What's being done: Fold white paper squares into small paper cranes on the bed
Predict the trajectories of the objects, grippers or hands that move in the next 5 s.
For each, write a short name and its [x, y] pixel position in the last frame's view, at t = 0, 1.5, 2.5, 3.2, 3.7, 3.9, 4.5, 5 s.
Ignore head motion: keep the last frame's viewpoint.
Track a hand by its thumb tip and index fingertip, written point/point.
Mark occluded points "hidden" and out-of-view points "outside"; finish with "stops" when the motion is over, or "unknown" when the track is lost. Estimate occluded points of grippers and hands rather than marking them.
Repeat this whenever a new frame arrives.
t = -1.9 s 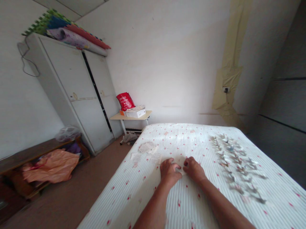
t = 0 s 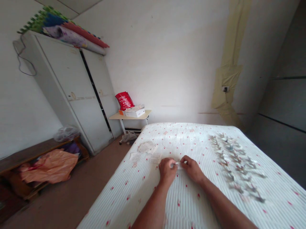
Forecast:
left hand: [175, 165]/[176, 164] [174, 161]/[175, 165] [176, 164]/[176, 166] [177, 162]/[177, 166] [175, 164]/[175, 160] [174, 164]/[174, 159] [174, 163]/[174, 157] [177, 166]/[176, 156]
right hand: [184, 164]/[182, 165] [180, 165]/[181, 168] [181, 163]/[182, 164] [180, 161]/[182, 161] [181, 162]/[182, 157] stops

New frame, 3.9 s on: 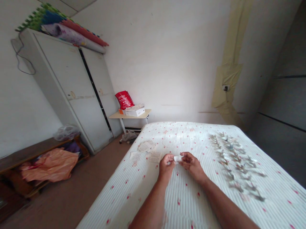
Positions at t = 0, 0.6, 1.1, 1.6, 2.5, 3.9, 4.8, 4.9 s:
right hand: [180, 162]/[181, 156] [182, 160]/[181, 156] [182, 160]/[182, 155] [182, 159]/[181, 155] [182, 162]/[181, 156] [182, 161]/[182, 162] stops

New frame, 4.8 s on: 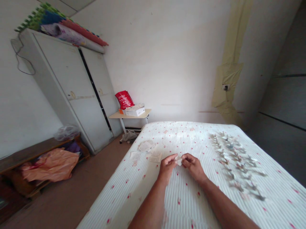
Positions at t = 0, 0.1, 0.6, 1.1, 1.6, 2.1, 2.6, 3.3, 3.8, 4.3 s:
right hand: [182, 160]/[182, 162] [182, 160]/[183, 162] [182, 159]/[182, 162] [181, 161]/[181, 157] [181, 162]/[183, 161] [180, 161]/[181, 161] [180, 161]/[177, 158] stops

